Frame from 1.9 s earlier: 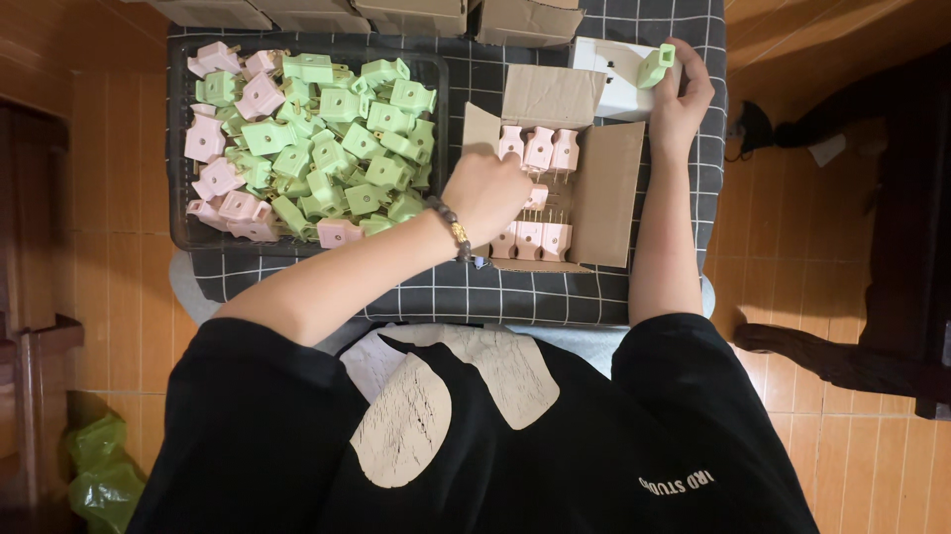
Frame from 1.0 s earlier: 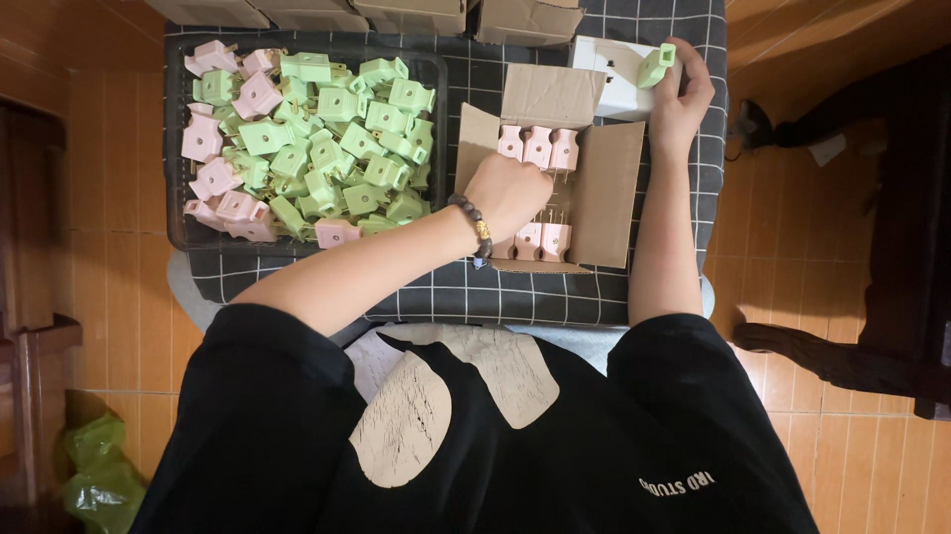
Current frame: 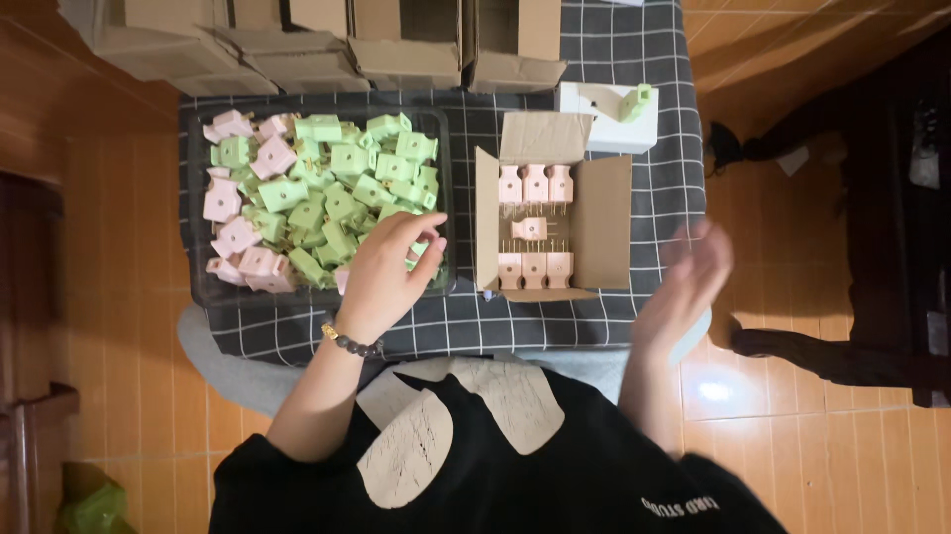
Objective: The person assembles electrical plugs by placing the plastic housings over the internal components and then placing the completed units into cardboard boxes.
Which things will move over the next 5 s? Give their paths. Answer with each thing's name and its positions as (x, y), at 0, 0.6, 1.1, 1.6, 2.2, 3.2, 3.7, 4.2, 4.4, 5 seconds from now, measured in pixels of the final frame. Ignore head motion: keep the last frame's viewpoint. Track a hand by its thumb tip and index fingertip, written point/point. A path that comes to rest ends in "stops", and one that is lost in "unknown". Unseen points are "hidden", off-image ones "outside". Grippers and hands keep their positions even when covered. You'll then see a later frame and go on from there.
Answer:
cardboard box packed with pink plugs: (544, 220) (540, 220) (543, 223) (533, 225) (536, 228) (486, 235) (535, 90) outside outside (553, 3)
open cardboard box: (514, 42) (514, 42) (514, 42) (514, 42) (514, 42) (514, 42) (699, 108) (628, 306) (619, 295) (600, 288)
left hand: (440, 241)/(442, 220) (500, 165)/(505, 105) (523, 253)/(545, 184) (517, 232)/(562, 141) (553, 216)/(540, 182) (497, 171)/(477, 169) unknown
right hand: (690, 256)/(715, 229) (547, 274)/(647, 263) (553, 271)/(630, 249) (557, 282)/(550, 251) (494, 291)/(517, 257) (547, 114)/(576, 53) (746, 110)/(762, 113) (691, 338)/(693, 336) (668, 333)/(670, 336) (638, 340)/(648, 336)

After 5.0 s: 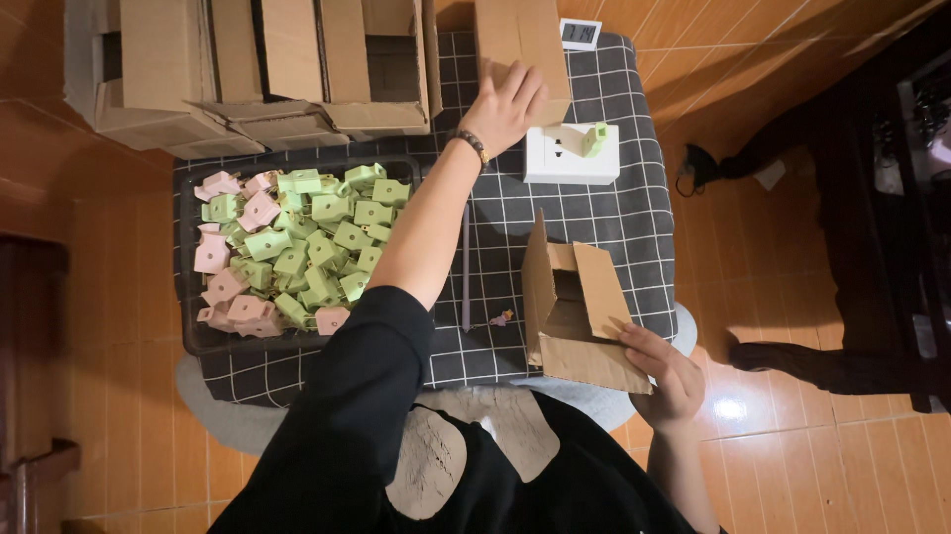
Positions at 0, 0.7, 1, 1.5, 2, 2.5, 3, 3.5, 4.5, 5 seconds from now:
open cardboard box: (580, 311) (575, 295) (573, 302) (542, 279) (533, 278) (537, 274) (549, 277) (551, 269) (562, 269) (519, 270)
left hand: (524, 103)/(536, 81) (516, 102)/(533, 82) (501, 116)/(530, 93) (529, 332)/(542, 294) (518, 351)/(512, 282) (531, 353)/(516, 298) (526, 285)/(522, 277) (531, 238)/(527, 193) (388, 223)/(395, 202) (373, 228)/(383, 212)
right hand: (623, 359)/(631, 355) (622, 349)/(628, 346) (624, 352)/(628, 347) (578, 357)/(568, 340) (532, 341)/(549, 289) (547, 355)/(596, 275) (550, 361)/(577, 314) (553, 361)/(584, 329) (566, 373)/(586, 298) (536, 376)/(552, 300)

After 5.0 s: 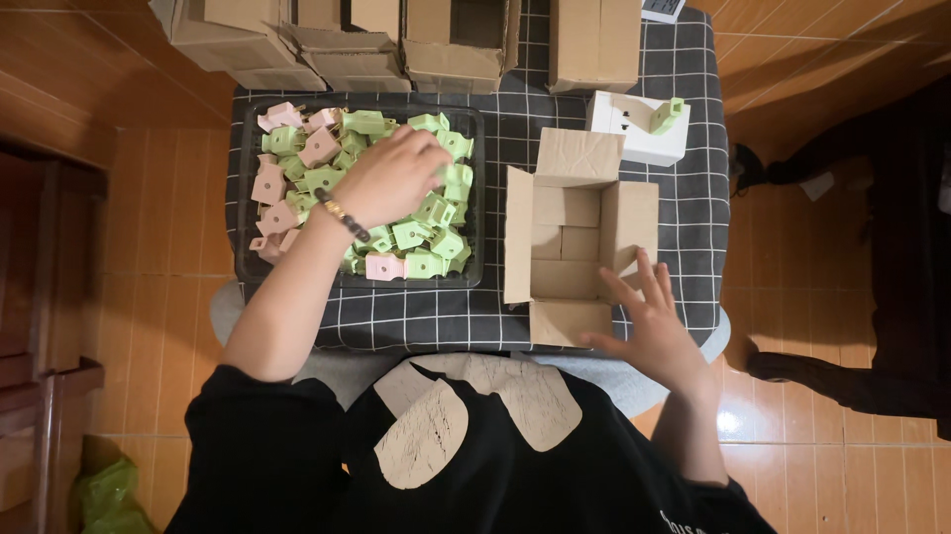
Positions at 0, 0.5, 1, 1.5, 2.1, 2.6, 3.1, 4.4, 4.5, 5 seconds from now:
green plug: hidden (589, 221) (606, 218) (614, 218) (625, 240) (619, 225) (602, 218) (599, 218) (597, 215) (614, 229)
left hand: (438, 176)/(448, 162) (561, 218)/(581, 192) (575, 247)/(585, 184) (585, 226)/(616, 180) (627, 263)/(642, 200) (611, 248)/(632, 181) (595, 254)/(592, 187) (597, 249)/(593, 194) (595, 245)/(599, 186) (619, 254)/(626, 187)
right hand: (578, 347)/(603, 274) (604, 263)/(643, 185) (614, 243)/(632, 202) (611, 254)/(633, 223) (611, 222)/(626, 199) (610, 264)/(641, 193) (614, 257)/(640, 193) (625, 256)/(635, 194) (618, 251)/(634, 192) (608, 238)/(609, 186)

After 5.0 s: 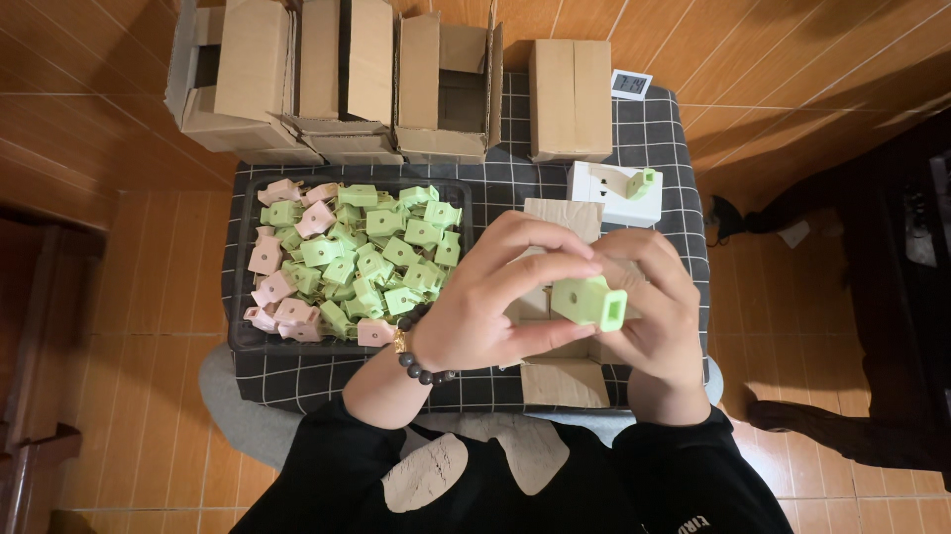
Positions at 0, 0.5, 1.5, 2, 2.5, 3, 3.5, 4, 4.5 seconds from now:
green plug: (588, 303) (568, 292) (580, 292) (583, 290) (580, 284) (586, 293) (589, 282) (581, 300) (572, 301)
left hand: (594, 328)/(594, 268) (573, 319)/(561, 252) (578, 313)/(578, 264) (579, 322)/(581, 268) (560, 289)/(571, 270) (572, 310)/(578, 269) (581, 310)/(583, 263) (590, 319)/(596, 277) (581, 325)/(587, 252)
right hand: (584, 310)/(583, 261) (592, 310)/(598, 268) (590, 319)/(609, 282) (599, 305)/(608, 276) (600, 288)/(599, 274) (606, 298)/(607, 276) (611, 277)/(616, 241) (612, 293)/(614, 266) (596, 330)/(603, 273)

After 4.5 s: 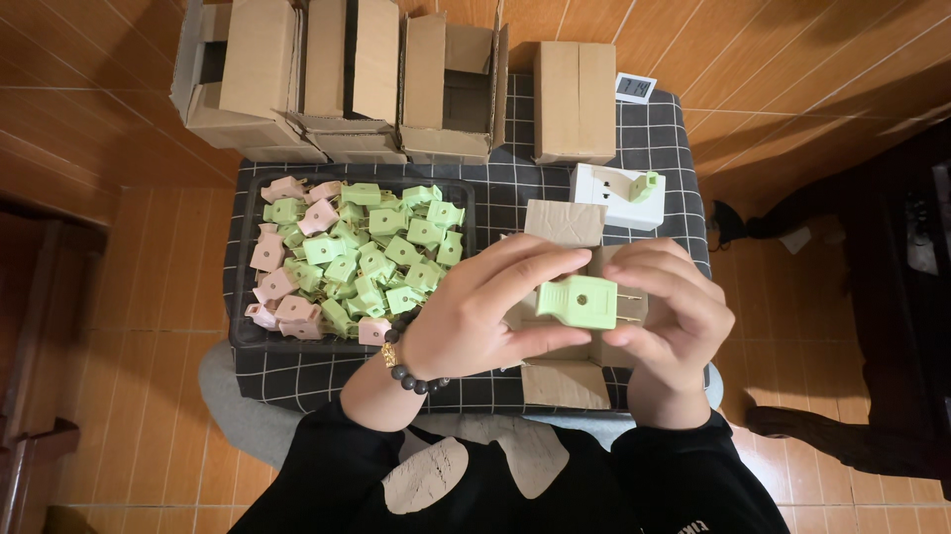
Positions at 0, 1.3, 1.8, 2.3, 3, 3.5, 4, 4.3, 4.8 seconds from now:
green plug: (578, 301) (622, 163) hidden hidden hidden hidden (598, 173) (608, 125) (591, 239)
left hand: (587, 325)/(595, 253) (616, 166)/(615, 153) (615, 149)/(616, 159) (608, 169)/(609, 171) (634, 164)/(640, 174) (623, 170)/(617, 179) (599, 191)/(599, 162) (630, 146)/(614, 123) (604, 257)/(593, 250)
right hand: (602, 331)/(609, 274) (677, 161)/(671, 148) (658, 167)/(647, 156) (654, 175)/(650, 159) (657, 177)/(650, 162) (653, 178)/(644, 164) (650, 175)/(641, 157) stops

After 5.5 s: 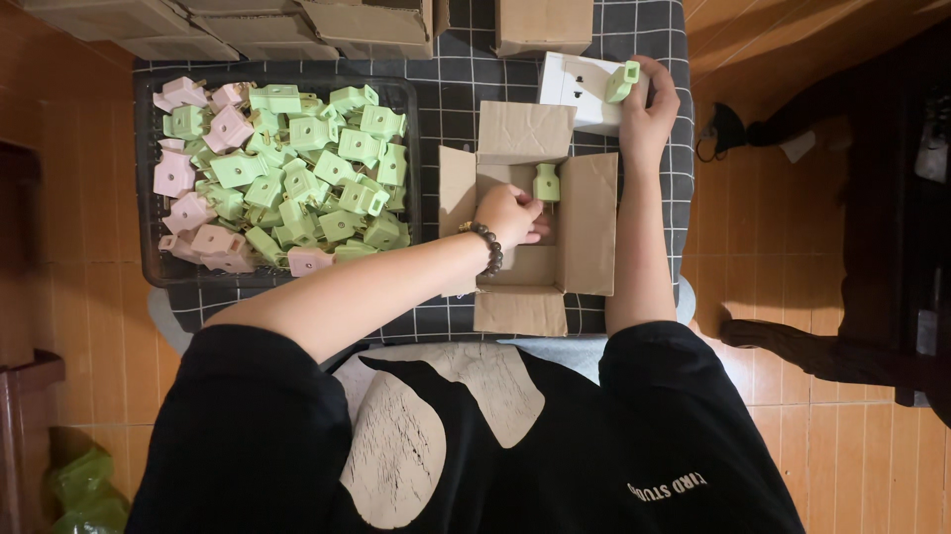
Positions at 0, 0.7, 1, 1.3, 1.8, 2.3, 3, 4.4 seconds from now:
green plug: (621, 82) (621, 82) (645, 55) (668, 29) hidden hidden outside (526, 189)
left hand: (543, 201)/(542, 206) (626, 111)/(623, 130) (638, 82)/(630, 78) (652, 55)/(676, 15) (589, 77)/(605, 53) (607, 77)/(607, 60) (624, 36)/outside (526, 223)/(518, 215)

